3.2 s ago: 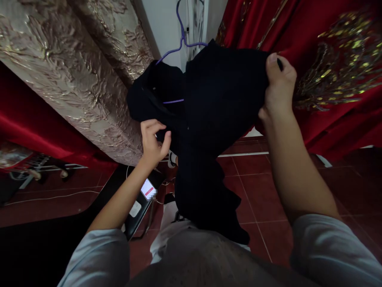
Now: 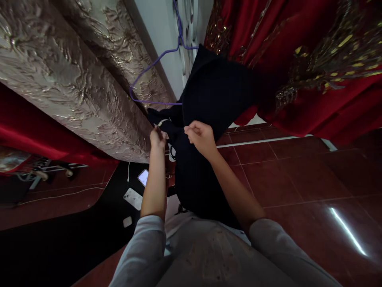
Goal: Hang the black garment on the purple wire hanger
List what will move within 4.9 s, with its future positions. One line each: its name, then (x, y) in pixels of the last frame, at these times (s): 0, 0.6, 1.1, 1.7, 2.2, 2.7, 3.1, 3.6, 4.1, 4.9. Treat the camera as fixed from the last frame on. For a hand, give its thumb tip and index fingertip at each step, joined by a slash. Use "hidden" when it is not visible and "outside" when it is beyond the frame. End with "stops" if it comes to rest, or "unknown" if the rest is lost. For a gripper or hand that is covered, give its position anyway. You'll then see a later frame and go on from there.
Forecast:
black garment: (206, 128) (201, 170) (196, 157) (197, 154) (206, 128) (201, 127) (210, 115) (197, 165) (188, 171) (195, 136)
purple wire hanger: (178, 62) (178, 62) (178, 62) (187, 56) (182, 46) (184, 48) (175, 33) (143, 95) (172, 109) (197, 50)
left hand: (159, 121)/(159, 125) (187, 118)/(193, 113) (153, 134)/(150, 136) (146, 84)/(137, 79) (148, 70)/(140, 74) (152, 73)/(141, 73) (162, 72)/(149, 75) (161, 94)/(154, 95) (186, 103)/(180, 92) (164, 136)/(161, 134)
right hand: (185, 128)/(190, 136) (189, 124)/(188, 128) (194, 98)/(197, 101) (219, 103)/(224, 92) unknown

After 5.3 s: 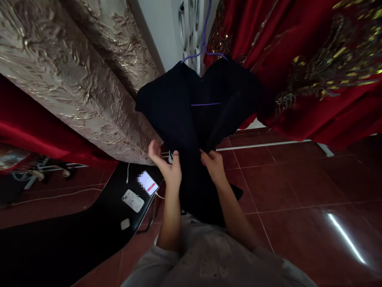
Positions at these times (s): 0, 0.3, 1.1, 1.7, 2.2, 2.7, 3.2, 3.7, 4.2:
black garment: (197, 128) (198, 124) (204, 141) (201, 141) (200, 131) (201, 142) (203, 174) (205, 174) (200, 157)
left hand: (178, 151)/(163, 140) (199, 154)/(201, 158) (206, 86)/(209, 84) (138, 96)/(144, 102) (161, 95)/(152, 82) (170, 119)/(167, 119) (193, 115)/(201, 118) (189, 132)/(200, 123) (158, 131)/(157, 129)
right hand: (199, 149)/(204, 160) (201, 148)/(201, 158) (210, 78)/(209, 98) (191, 120)/(195, 132) (195, 143)/(195, 152) (206, 135)/(204, 145) (187, 135)/(187, 127) (195, 133)/(199, 128) (211, 96)/(206, 87)

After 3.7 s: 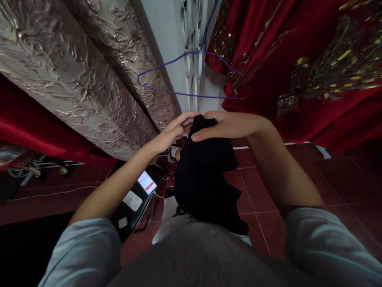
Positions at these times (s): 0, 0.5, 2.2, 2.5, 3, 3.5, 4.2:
black garment: (204, 175) (199, 158) (216, 129) (220, 131) (216, 128) (210, 137) (194, 163)
purple wire hanger: (198, 68) (198, 68) (211, 45) (210, 39) (222, 16) (197, 26) (153, 110)
left hand: (189, 132)/(201, 123) (157, 130)/(157, 128) (163, 98)/(165, 88) (167, 99)/(167, 80) (171, 76)/(173, 64) (168, 79)/(175, 79) (155, 110)/(156, 105)
right hand: (195, 134)/(200, 128) (212, 96)/(208, 87) unknown

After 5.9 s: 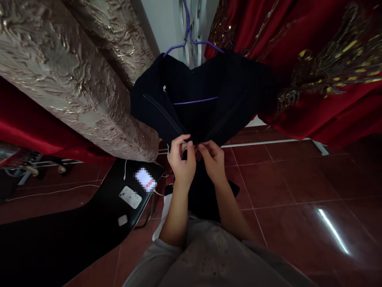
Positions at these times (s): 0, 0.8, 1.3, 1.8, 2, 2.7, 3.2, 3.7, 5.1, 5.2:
black garment: (197, 128) (201, 130) (200, 139) (204, 142) (201, 159) (202, 157) (195, 162) (197, 150) (209, 123) (209, 122)
purple wire hanger: (191, 54) (191, 54) (191, 54) (191, 54) (191, 54) (191, 54) (191, 54) (191, 54) (193, 41) (195, 37)
left hand: (191, 142)/(190, 137) (195, 138)/(186, 130) (191, 71)/(188, 75) (155, 112)/(155, 116) (171, 113)/(170, 116) (171, 143)/(170, 140) (154, 133)/(148, 134) (133, 107)/(135, 114) (159, 71)/(150, 75) (160, 69)/(154, 77)
right hand: (199, 144)/(198, 149) (201, 37)/(193, 75) (194, 81)/(195, 98) (185, 122)/(188, 131) (220, 133)/(216, 140) (221, 87)/(231, 96) (198, 85)/(195, 99) (220, 81)/(233, 96) unknown

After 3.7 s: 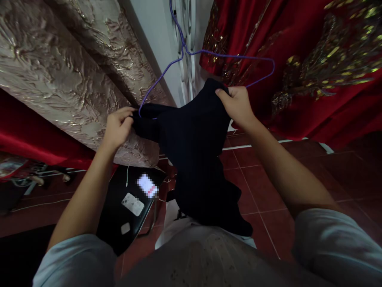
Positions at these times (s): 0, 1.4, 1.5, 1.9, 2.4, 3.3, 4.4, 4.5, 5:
black garment: (196, 155) (206, 128) (206, 128) (213, 121) (195, 168) (193, 134) (194, 129) (195, 127) (196, 126)
purple wire hanger: (191, 68) (184, 57) (185, 55) (180, 48) (144, 109) (209, 24) (197, 61) stops
left hand: (133, 117)/(135, 123) (156, 83)/(148, 86) (156, 81)/(152, 88) (169, 73)/(163, 77) (162, 98)/(150, 102) (150, 113)/(156, 109) (178, 153)/(166, 144) (194, 159)/(194, 151) (197, 157)/(198, 151)

